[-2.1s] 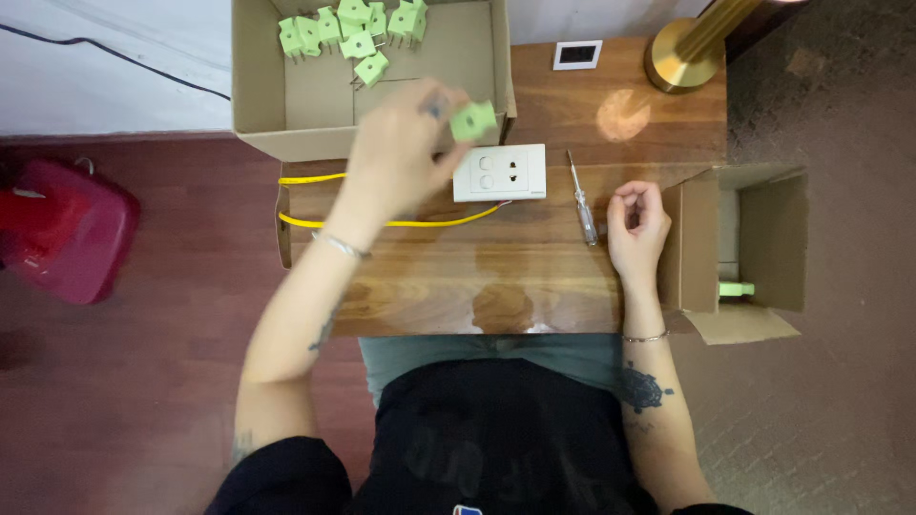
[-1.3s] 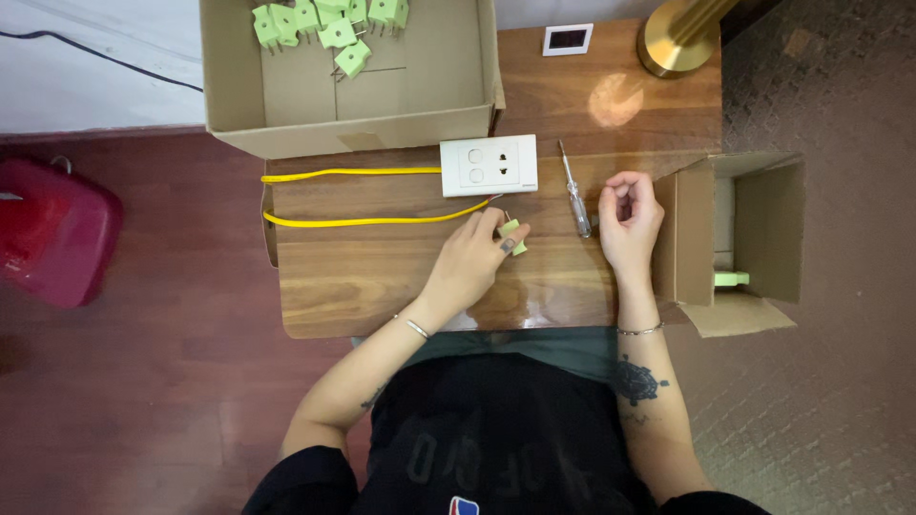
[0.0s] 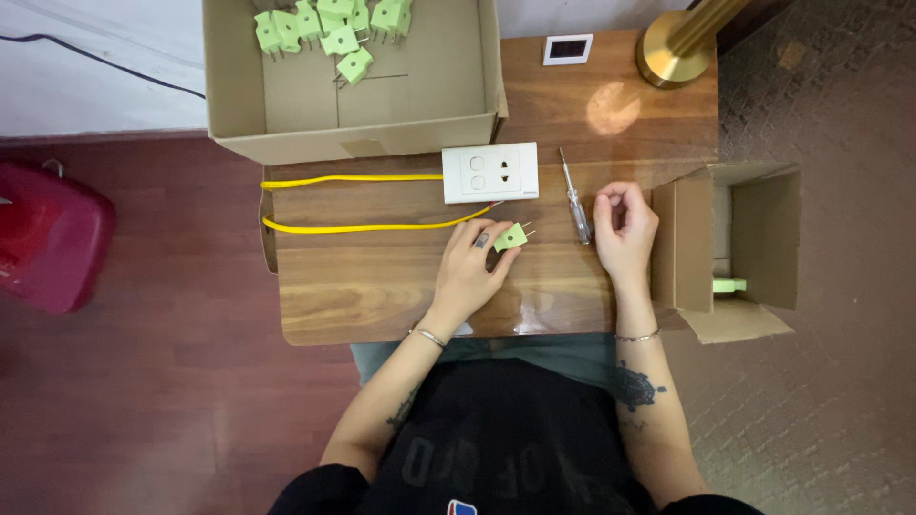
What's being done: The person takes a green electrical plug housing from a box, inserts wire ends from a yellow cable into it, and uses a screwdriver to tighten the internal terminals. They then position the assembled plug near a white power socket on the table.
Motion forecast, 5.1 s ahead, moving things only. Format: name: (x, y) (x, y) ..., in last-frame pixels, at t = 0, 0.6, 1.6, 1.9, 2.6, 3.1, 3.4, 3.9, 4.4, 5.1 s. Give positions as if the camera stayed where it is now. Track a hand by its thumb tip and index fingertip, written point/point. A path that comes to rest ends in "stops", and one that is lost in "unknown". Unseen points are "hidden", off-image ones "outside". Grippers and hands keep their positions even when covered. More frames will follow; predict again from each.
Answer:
clear-handled screwdriver: (574, 197) (573, 197) (598, 224) (566, 222) (545, 220) (529, 225) (527, 228) (528, 239) (536, 234) (537, 234)
right hand: (603, 199)/(601, 196) (575, 212)/(589, 208) (575, 221)/(592, 218) (532, 221)/(558, 217) (518, 215)/(543, 213) (506, 222)/(524, 216) (510, 227)/(519, 221) (524, 238)/(505, 216) (516, 242)/(527, 225) (515, 244)/(528, 224)

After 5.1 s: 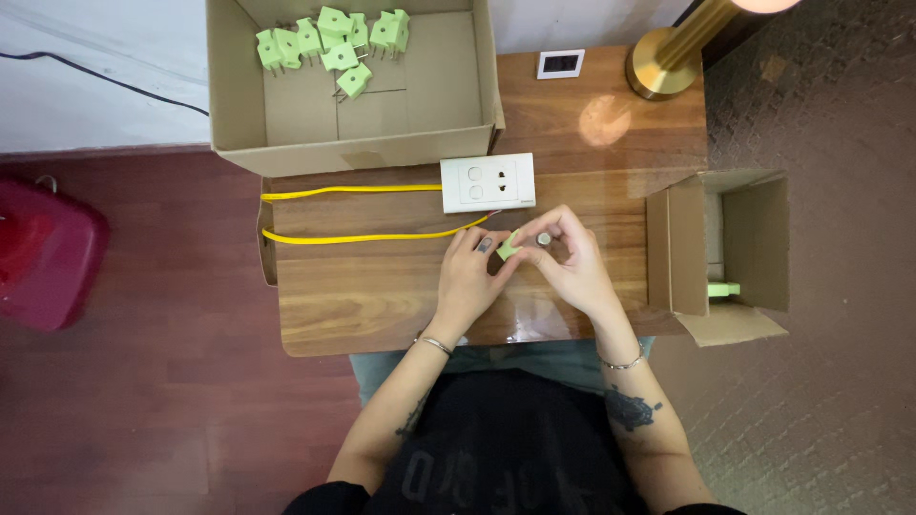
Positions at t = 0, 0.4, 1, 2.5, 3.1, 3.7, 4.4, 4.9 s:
right hand: (515, 250)/(528, 230) (537, 235)/(513, 216) (527, 239)/(513, 230) (527, 242)/(514, 232) (513, 255)/(524, 236) (512, 255)/(516, 225) (529, 240)/(510, 221) (511, 254)/(511, 239)

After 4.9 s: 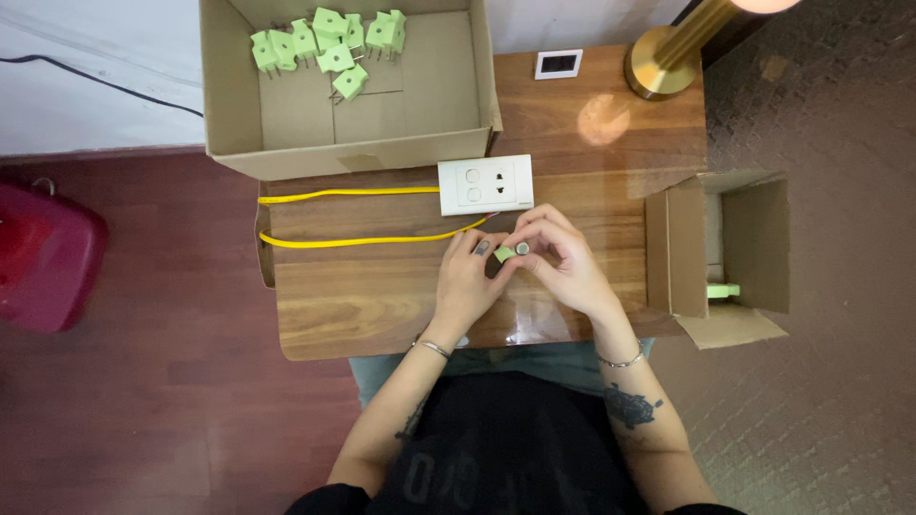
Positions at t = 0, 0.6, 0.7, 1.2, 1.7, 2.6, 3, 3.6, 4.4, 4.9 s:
clear-handled screwdriver: (520, 249) (522, 249) (524, 250) (600, 215) (583, 198) stops
metal plug prong: hidden hidden hidden (526, 232) (528, 231) (530, 237) (531, 235) (533, 256) stops
metal plug prong: hidden hidden hidden (532, 240) (532, 240) (532, 247) (534, 243) (534, 265) stops
right hand: (509, 258)/(509, 243) (506, 261)/(510, 240) (511, 257)/(516, 241) (601, 220)/(614, 222) (587, 222)/(591, 217) (548, 243)/(543, 233) (549, 243)/(544, 232) (523, 270)/(525, 250) stops

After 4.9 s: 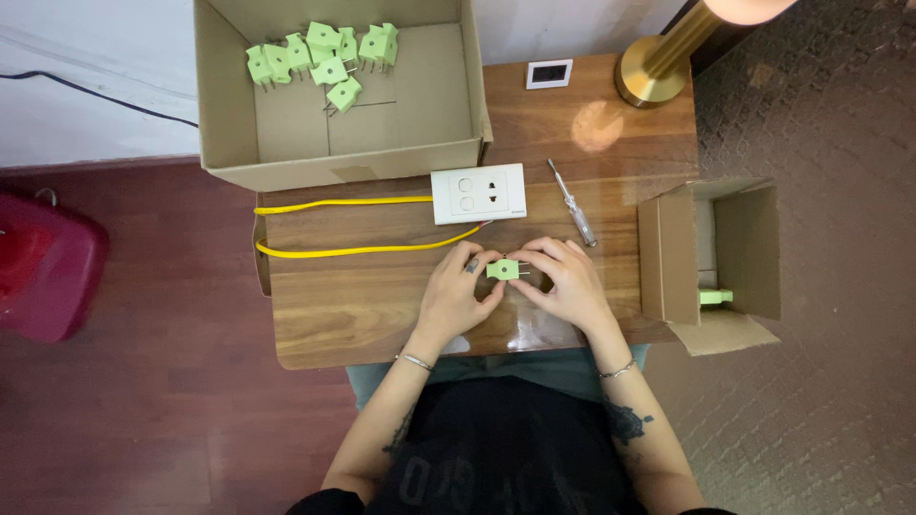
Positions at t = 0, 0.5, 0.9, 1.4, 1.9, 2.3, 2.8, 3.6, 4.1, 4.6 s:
green plug cover: hidden (509, 266) (521, 240) (518, 241) (515, 243) (514, 244) (525, 233) stops
right hand: (511, 283)/(510, 259) (515, 277)/(514, 254) (526, 255)/(531, 230) (531, 247)/(522, 233) (531, 252)/(518, 241) (528, 252)/(517, 241) (532, 245)/(528, 238) (533, 250)/(527, 242) (524, 264)/(523, 262) (529, 259)/(529, 258)

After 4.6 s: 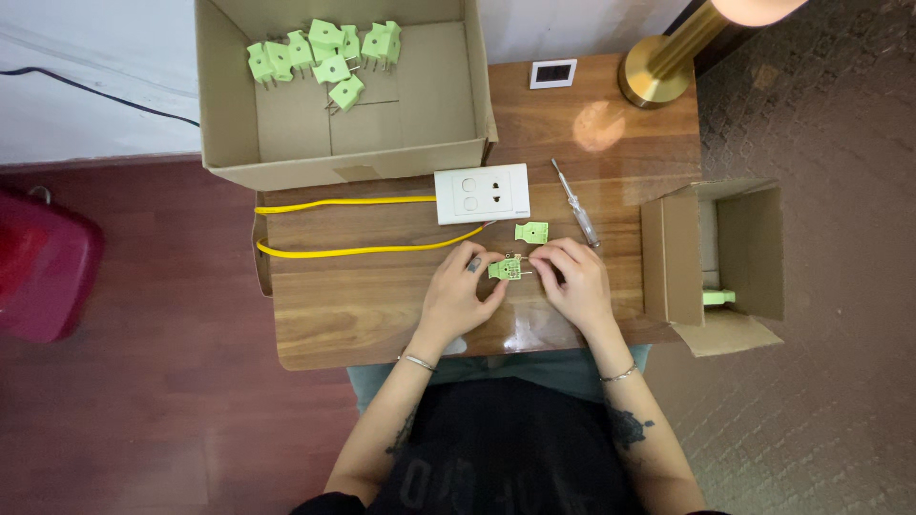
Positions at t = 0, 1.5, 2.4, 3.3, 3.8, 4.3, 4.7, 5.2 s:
yellow cable: (376, 249) (376, 249) (376, 249) (376, 249) (376, 256) (376, 265) stops
metal plug prong: (524, 272) (521, 273) (527, 255) stops
left hand: (503, 284)/(503, 260) (503, 284)/(501, 262) (502, 284)/(501, 262) (487, 271)/(490, 257) (473, 246)/(473, 240) (475, 272)/(479, 271) (483, 279)/(488, 275) (469, 278)/(483, 281)
right hand: (533, 260)/(532, 259) (525, 276)/(525, 271) (535, 262)/(535, 260) (518, 280)/(519, 264) stops

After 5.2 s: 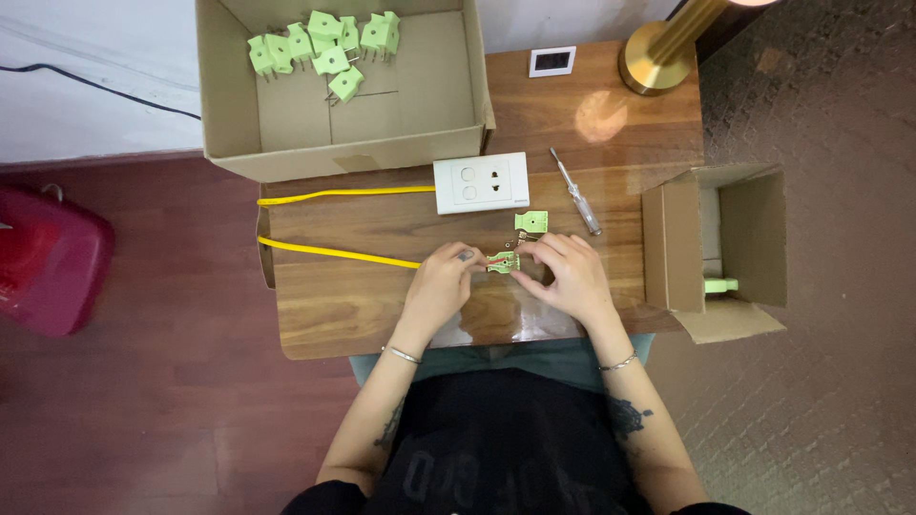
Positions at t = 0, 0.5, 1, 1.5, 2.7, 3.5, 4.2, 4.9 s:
metal plug prong: (525, 240) (525, 240) (525, 240) (528, 243) (519, 263) stops
left hand: (468, 267)/(482, 271) (485, 267)/(488, 263) (480, 266)/(488, 267) (475, 266)/(488, 265) (475, 265)/(487, 266) (479, 264)/(487, 264) (479, 260)/(487, 262) (484, 257)/(488, 258)
right hand: (516, 274)/(517, 255) (516, 275)/(518, 254) (518, 274)/(518, 253) (535, 252)/(534, 246) (529, 259)/(527, 258) (526, 263)/(523, 264) (527, 268)/(533, 275) (532, 261)/(527, 265)

